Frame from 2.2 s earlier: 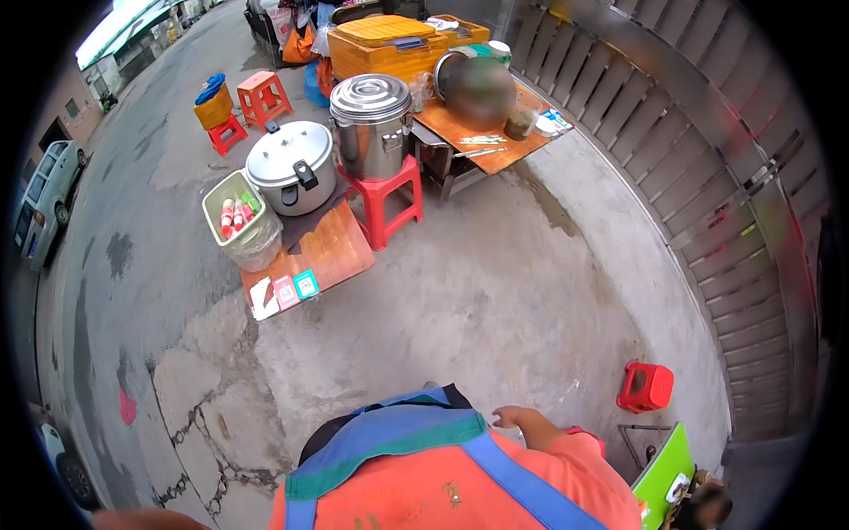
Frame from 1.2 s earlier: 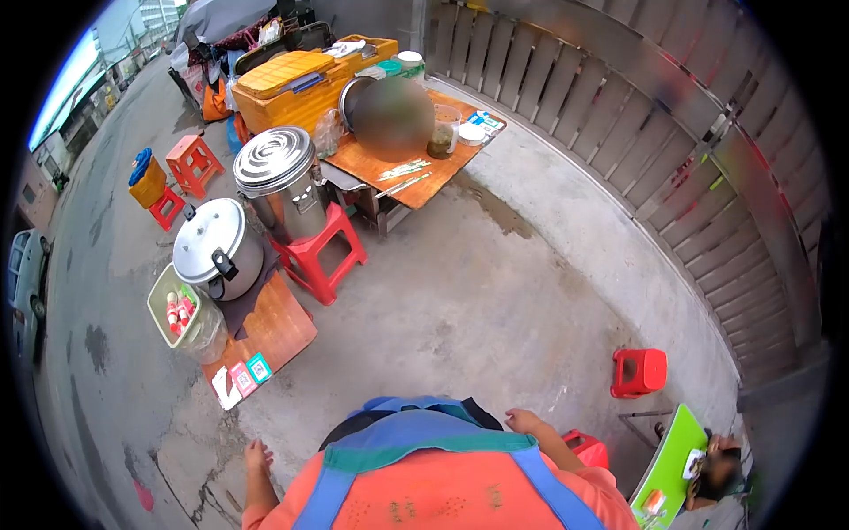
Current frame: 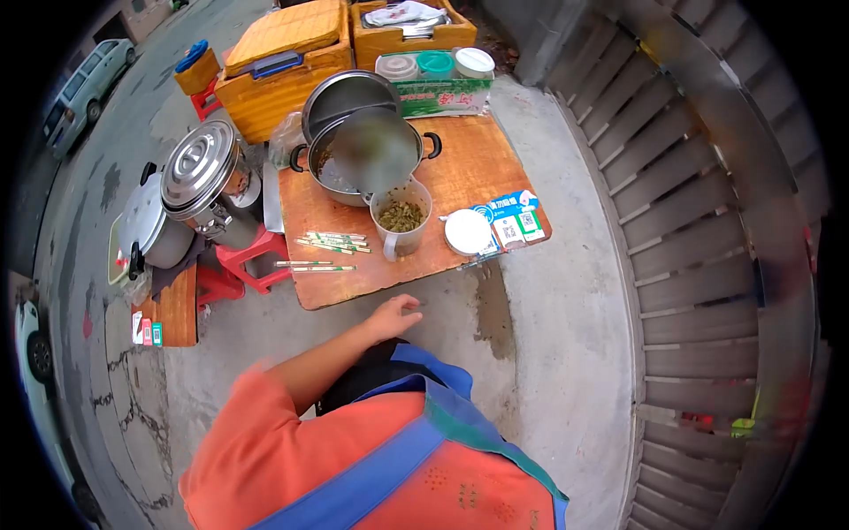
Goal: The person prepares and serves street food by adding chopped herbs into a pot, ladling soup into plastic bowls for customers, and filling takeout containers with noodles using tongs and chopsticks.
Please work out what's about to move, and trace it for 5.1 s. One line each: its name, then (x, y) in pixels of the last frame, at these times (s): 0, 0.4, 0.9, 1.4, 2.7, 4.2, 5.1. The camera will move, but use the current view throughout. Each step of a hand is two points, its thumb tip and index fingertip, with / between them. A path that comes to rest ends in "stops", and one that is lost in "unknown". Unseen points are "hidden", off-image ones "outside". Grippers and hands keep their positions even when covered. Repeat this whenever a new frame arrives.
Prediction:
clear jug of pickled greens: (401, 219) (403, 204) (361, 295) (313, 372) (301, 224) (283, 204) (283, 204)
small bunch of wrapped chopsticks: (329, 248) (329, 248) (329, 248) (302, 264) (481, 167) (469, 162) (469, 162)
green cardboard box of condiment jugs: (435, 87) (435, 87) (435, 87) (435, 87) (435, 87) (471, 74) (444, 249)
left hand: (413, 313)/(410, 300) (404, 222)/(404, 236) (361, 319)/(366, 321) (332, 397)/(337, 397) (293, 247)/(299, 258) (461, 85)/(459, 86) (445, 297)/(441, 290)
right hand: (517, 463)/(523, 459) (508, 247)/(508, 238) (370, 260)/(361, 236) (325, 255)/(323, 250) (486, 164)/(484, 159) (522, 108)/(517, 106) (535, 279)/(524, 270)

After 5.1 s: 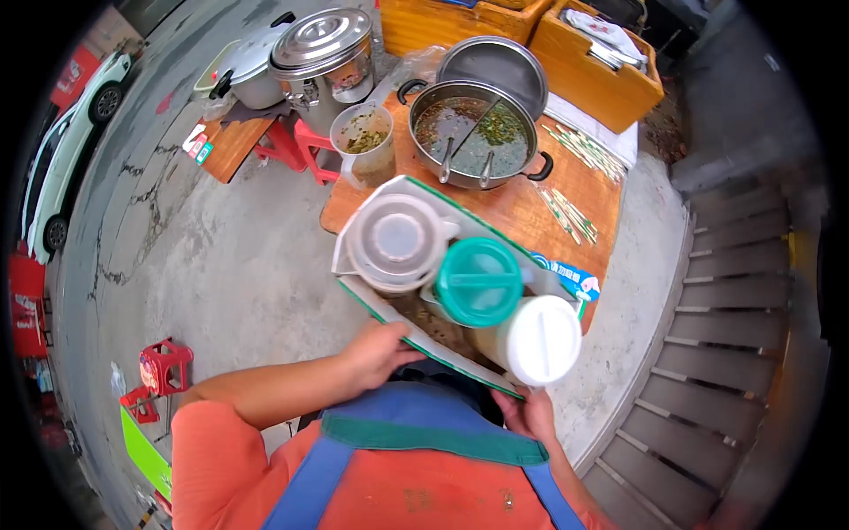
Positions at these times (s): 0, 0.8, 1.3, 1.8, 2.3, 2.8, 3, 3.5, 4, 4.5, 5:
green cardboard box of condiment jugs: (454, 285) (442, 244) (433, 222) (432, 215) stops
large white jug lid: (543, 341) (543, 341) (543, 341) (543, 341) (543, 341) (483, 242) (483, 241) (485, 244) stops
left hand: (413, 329)/(419, 318) (394, 269)/(399, 265) (387, 238)/(391, 236) (386, 225)/(391, 224) (389, 274)/(383, 259) (476, 323)/(495, 306) (474, 312)/(492, 293) (463, 313)/(486, 294) stops
right hand: (519, 382)/(520, 362) (493, 312)/(499, 303) (480, 289)/(485, 281) (472, 285)/(476, 279) (505, 268)/(523, 252) (485, 242)/(500, 232) (485, 242)/(499, 234) (483, 237)/(497, 208) (480, 227)/(495, 195) (482, 223)/(494, 208) (483, 223)/(495, 209)

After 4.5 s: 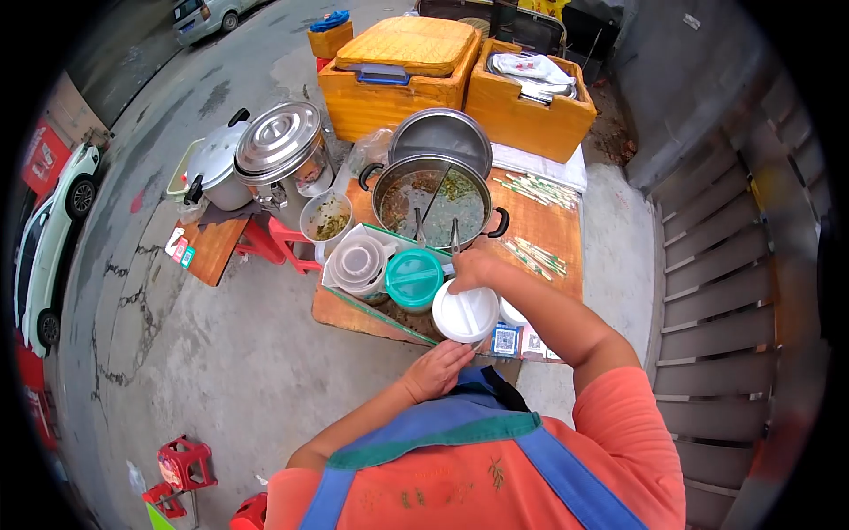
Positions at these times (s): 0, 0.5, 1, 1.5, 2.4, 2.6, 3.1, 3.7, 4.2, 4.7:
large bunch of wrapped chopsticks: (539, 191) (539, 191) (539, 191) (539, 191) (539, 191) (539, 191) (543, 182) (524, 191) (521, 243) (528, 251)
large white jug lid: (466, 310) (466, 310) (463, 311) (464, 309) (448, 285) (428, 207) (464, 225) (396, 245) (299, 310) (216, 371)
left hand: (456, 372)/(473, 353) (458, 372)/(473, 352) (456, 375)/(472, 353) (464, 372)/(471, 353) (462, 371)/(469, 353) (439, 323)/(438, 299) (440, 228)/(436, 225) (382, 238)/(373, 242) unknown
right hand: (455, 292)/(463, 274) (456, 291)/(465, 275) (451, 295)/(440, 289) (457, 297)/(444, 291) (439, 278)/(422, 278) (436, 196)/(423, 187) (527, 193)/(533, 176) (542, 204)/(544, 199) (524, 267)/(535, 239) (434, 232)/(434, 219)

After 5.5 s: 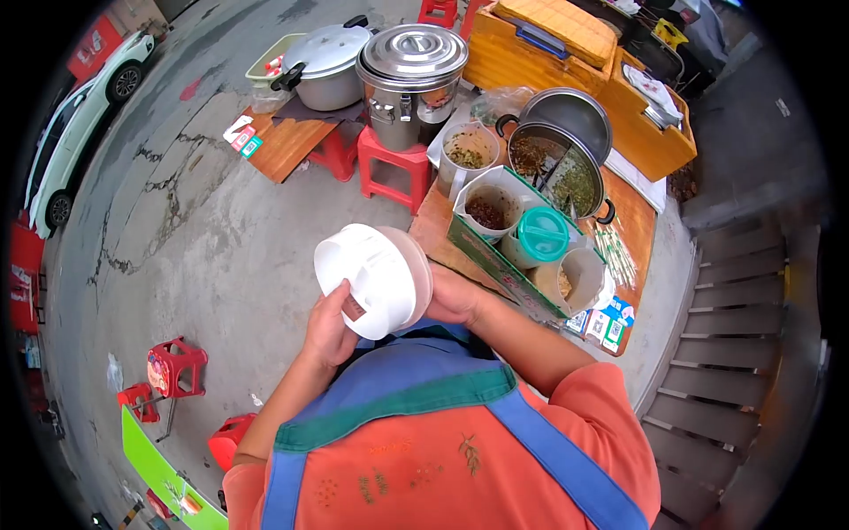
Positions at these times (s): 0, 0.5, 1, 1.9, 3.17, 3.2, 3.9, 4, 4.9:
large white jug lid: (363, 281) (374, 273) (409, 269) (411, 236) (230, 200) (226, 195) (266, 111) (282, 102) (488, 75)
translucent jug lid: (406, 274) (399, 273) (404, 277) (396, 276) (278, 236) (273, 230) (289, 165) (304, 159) (503, 116)
green jug lid: (543, 233) (538, 233) (464, 229) (481, 271) (301, 189) (294, 184) (321, 128) (336, 123) (521, 93)
small white jug lid: (604, 288) (604, 288) (604, 288) (604, 288) (507, 81) (497, 77) (487, 144) stops
plastic bag of chopped herbs: (501, 106) (501, 106) (501, 106) (501, 106) (501, 106) (501, 106) (499, 101) (498, 106) (620, 130)
left hand: (345, 280)/(362, 269) (380, 270)/(391, 261) (432, 256)/(428, 233) (444, 217)/(449, 210) (268, 182)/(277, 178) (261, 178)/(270, 174) (286, 119)/(291, 122) (298, 112)/(302, 116) (494, 85)/(498, 86)
right hand: (405, 266)/(380, 272) (546, 234)/(546, 226) (476, 235)/(457, 222) (565, 268)/(560, 227) (520, 80)/(522, 77) (510, 77)/(511, 75) (476, 116)/(477, 113) (487, 102)/(483, 90) (638, 117)/(641, 110)

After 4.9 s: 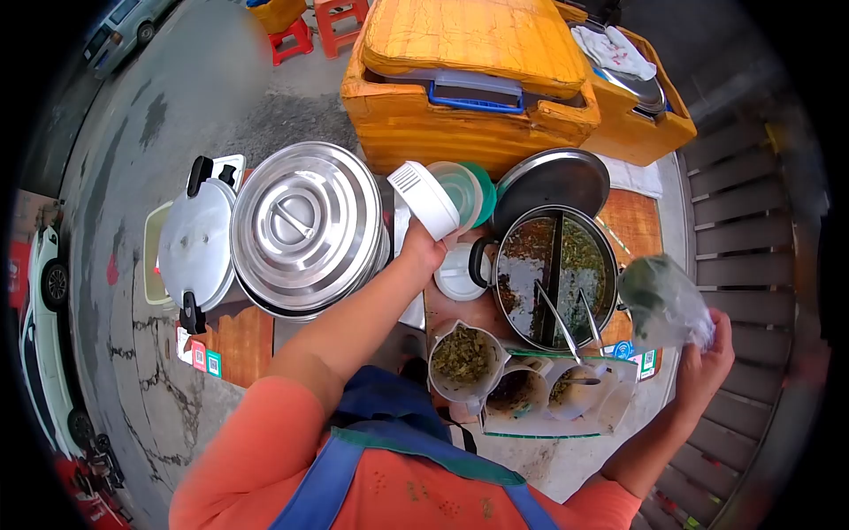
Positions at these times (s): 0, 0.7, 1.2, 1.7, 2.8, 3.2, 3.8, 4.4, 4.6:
large white jug lid: (423, 200) (431, 232) (425, 240) stops
plastic bag of chopped herbs: (663, 302) (626, 320) (601, 309) (371, 420) (168, 479) (147, 452) (98, 352) (80, 260) (91, 199)
left hand: (438, 206)/(443, 198) (430, 258)/(419, 254) (412, 270)/(400, 279) (368, 407)/(377, 378) (175, 513)/(172, 505) (139, 476)/(140, 467) (83, 371)/(93, 366) (65, 258)/(71, 256) (70, 207)/(73, 205)
right hand: (699, 329)/(704, 304) (655, 339)/(661, 329) (630, 329)/(638, 315) (380, 418)/(364, 397) (173, 452)/(167, 447) (124, 461)/(107, 441) (74, 355)/(77, 358) (64, 244)/(66, 246) (80, 186)/(80, 186)

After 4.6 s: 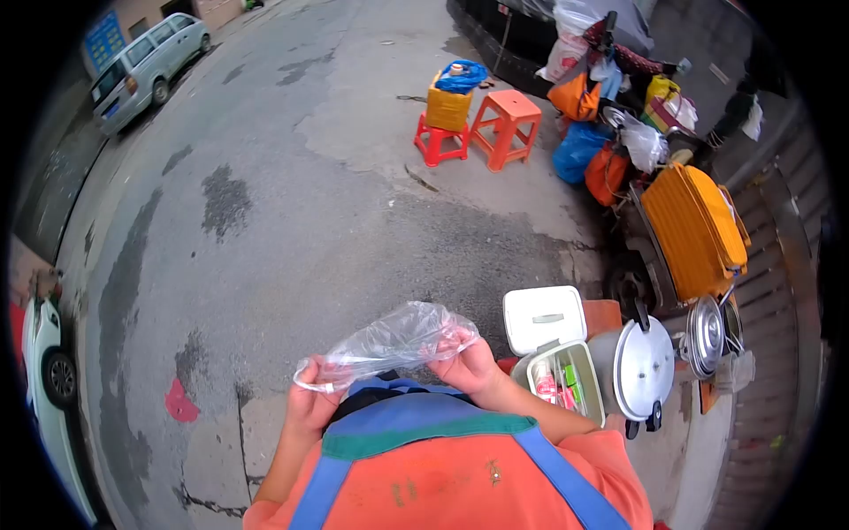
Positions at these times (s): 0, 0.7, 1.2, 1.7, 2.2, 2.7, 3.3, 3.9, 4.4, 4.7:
plastic bag of chopped herbs: (389, 344) (499, 178) (575, 123) (630, 155) (690, 186) (707, 212) (724, 202) (735, 299) (722, 330) (727, 333)
steel stockpot lid: (707, 335) (707, 335) (707, 335) (707, 335) (707, 335) (707, 335) (707, 335) (713, 367) (702, 368) (702, 370)
left hand: (312, 363)/(323, 358) (496, 153)/(504, 156) (539, 96)/(544, 106) (620, 140)/(620, 150) (690, 170)/(692, 188) (710, 212)/(709, 218) (724, 199)/(725, 198) (741, 298)/(736, 306) (722, 326)/(726, 336) (725, 333)/(726, 338)
right hand: (452, 323)/(432, 320) (509, 202)/(510, 202) (612, 144)/(611, 140) (660, 186)/(653, 179) (705, 206)/(703, 202) (714, 230)/(714, 225) (711, 334)/(715, 340) (718, 364)/(722, 377) (708, 367)/(711, 381) (708, 370)/(710, 382)

